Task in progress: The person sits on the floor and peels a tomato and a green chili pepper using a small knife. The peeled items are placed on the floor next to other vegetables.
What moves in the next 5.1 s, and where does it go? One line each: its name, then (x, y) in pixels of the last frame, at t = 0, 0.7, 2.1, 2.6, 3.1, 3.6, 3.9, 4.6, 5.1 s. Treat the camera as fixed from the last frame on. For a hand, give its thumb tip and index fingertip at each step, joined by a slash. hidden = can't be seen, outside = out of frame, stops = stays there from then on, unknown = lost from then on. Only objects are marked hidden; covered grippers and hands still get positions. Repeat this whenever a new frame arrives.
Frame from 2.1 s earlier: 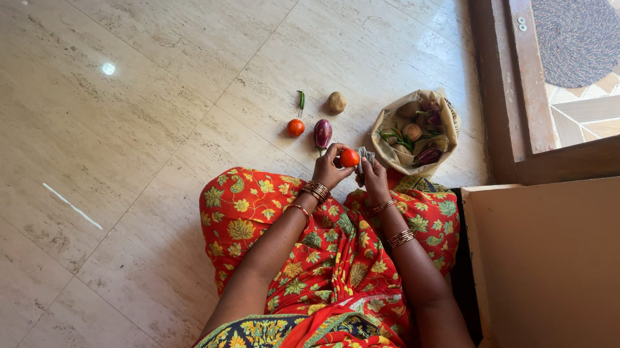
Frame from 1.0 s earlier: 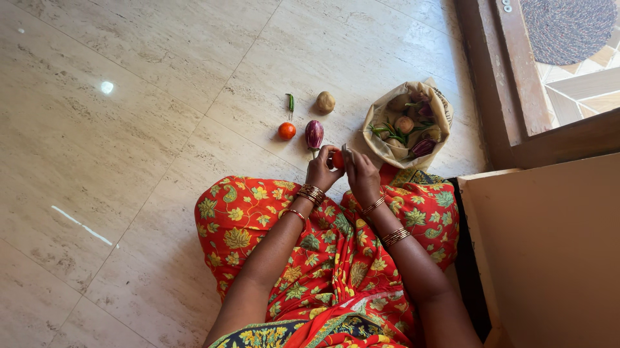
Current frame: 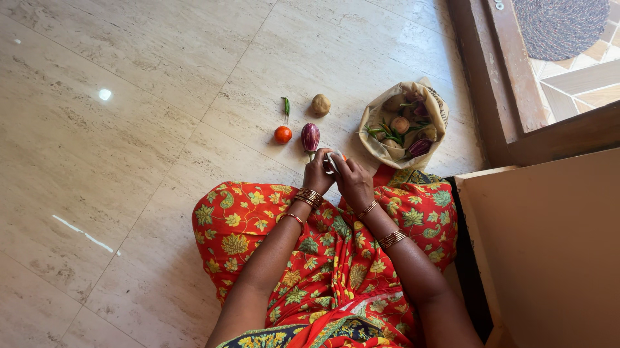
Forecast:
red tomato: (330, 160) hidden (337, 165) (336, 166) (343, 165) (407, 155) (405, 156) (350, 168) (339, 166)
small grey cloth: (331, 160) (336, 160) (351, 156) (344, 159) (359, 160) (429, 153) (425, 153) (366, 159) (345, 175)
left hand: (339, 169)/(331, 153) (341, 170)/(333, 153) (345, 177)/(338, 154) (347, 172)/(336, 153) (353, 172)/(335, 154) (405, 182)/(415, 172) (409, 185)/(413, 186) (363, 175)/(350, 153) (353, 174)/(339, 161)
right hand: (334, 169)/(334, 155) (337, 166)/(340, 155) (350, 160)/(348, 158) (345, 160)/(348, 153) (343, 168)/(351, 157) (417, 152)/(419, 143) (414, 154)/(415, 144) (355, 169)/(356, 159) (344, 179)/(343, 165)

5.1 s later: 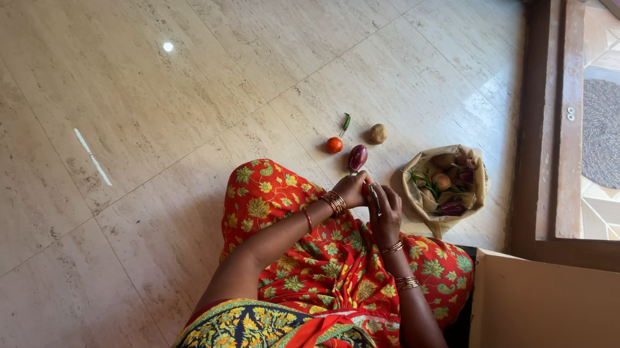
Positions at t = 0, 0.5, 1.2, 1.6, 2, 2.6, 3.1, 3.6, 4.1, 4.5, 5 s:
red tomato: (367, 188) (367, 187) (371, 184) (366, 180) (367, 175) (367, 173) (371, 179) (365, 174) (368, 175) (370, 180) (356, 167)
small grey cloth: (374, 195) (378, 183) (386, 183) (377, 177) (376, 182) (373, 181) (386, 183) (373, 178) (378, 181) (385, 181) (374, 182)
left hand: (377, 200)/(369, 183) (373, 200)/(368, 181) (376, 196)/(374, 177) (374, 192)/(370, 173) (373, 185)/(370, 165) (373, 184)/(367, 164) (375, 191)/(370, 171) (371, 185)/(366, 167) (373, 187)/(367, 167) (371, 194)/(370, 173) (362, 178)/(354, 160)
right hand: (371, 198)/(376, 186) (380, 182)/(375, 185) (385, 182)/(380, 184) (380, 183)/(382, 177) (375, 187)/(378, 176) (374, 189)/(375, 177) (385, 181)/(378, 185) (374, 186)/(374, 172) (378, 187)/(381, 177) (384, 180)/(378, 181) (373, 186)/(375, 178)

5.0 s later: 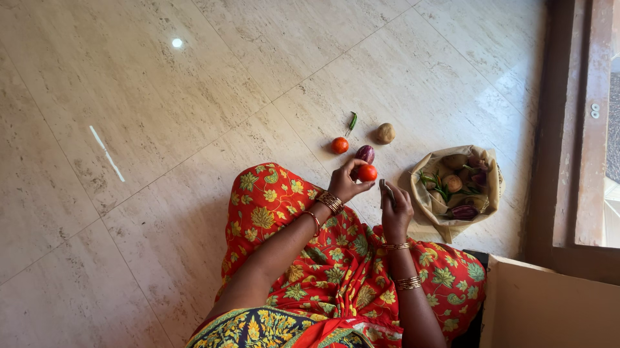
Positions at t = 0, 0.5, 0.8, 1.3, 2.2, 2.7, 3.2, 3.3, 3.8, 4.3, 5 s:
red tomato: (367, 173) (328, 156) (329, 157) (323, 151) stops
small grey cloth: (386, 189) (428, 207) (423, 203) (422, 201) (420, 199) (424, 195) (454, 197) (456, 197) (462, 199) (463, 201) (405, 189)
left hand: (374, 183)/(366, 164) (338, 160)/(324, 152) (337, 161)/(323, 153) (331, 153)/(315, 145) (329, 154)/(314, 137) (384, 180)/(384, 168) (440, 239)/(440, 235) (443, 234)/(443, 230) (436, 221)/(435, 219) (422, 179)/(423, 176) (382, 181)/(384, 180)
right hand: (385, 193)/(387, 184) (431, 209)/(430, 206) (423, 203)/(421, 200) (420, 200)/(418, 199) (419, 198)/(417, 196) (422, 195)/(420, 194) (454, 197)/(450, 196) (454, 197)/(451, 196) (462, 200)/(461, 195) (463, 201)/(461, 198) (404, 196)/(405, 185)

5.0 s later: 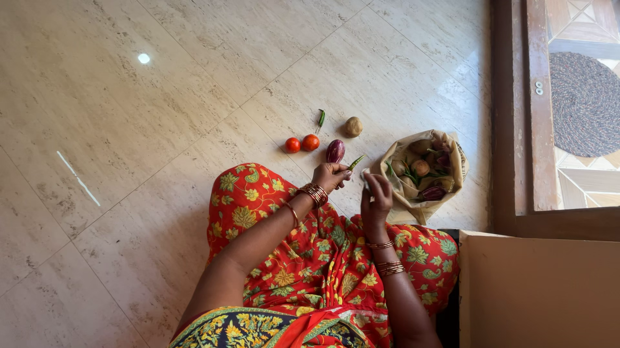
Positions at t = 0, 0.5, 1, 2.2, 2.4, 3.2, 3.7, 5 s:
small grey cloth: (366, 177) (370, 176) (358, 177) (361, 180) (349, 182) (348, 184) (354, 185) (353, 182)
green chili pepper: (355, 163) (363, 181) (357, 178) (358, 178) (360, 176) (355, 174) stops
left hand: (348, 173)/(350, 171) (356, 187)/(359, 185) (351, 182)/(355, 178) (352, 183)/(356, 183) (350, 183)/(355, 179) (345, 183)/(351, 180) (346, 186)/(344, 181) (343, 180)/(349, 187)
right hand: (366, 184)/(366, 173) (370, 178)/(370, 168) (361, 185)/(357, 172) (363, 187)/(361, 175) (353, 193)/(349, 179) (352, 193)/(349, 178) (354, 190)/(352, 178) (355, 189)/(353, 177)

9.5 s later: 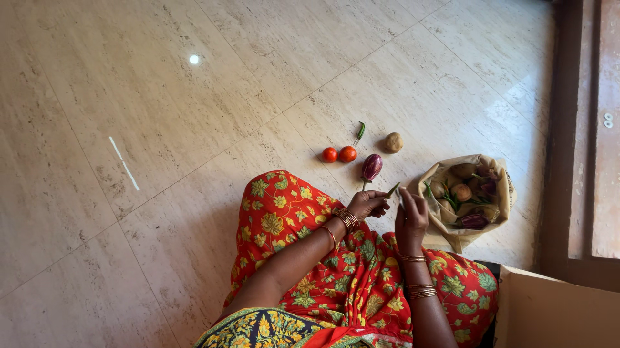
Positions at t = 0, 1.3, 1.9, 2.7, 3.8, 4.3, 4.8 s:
small grey cloth: (400, 194) (385, 200) (385, 201) (403, 191) (398, 198) (388, 202) (394, 198)
right hand: (403, 203)/(402, 189) (390, 208)/(388, 194) (390, 209)/(388, 194) (405, 194)/(405, 182) (398, 199)/(401, 189) (390, 205)/(389, 193) (395, 201)/(397, 189)

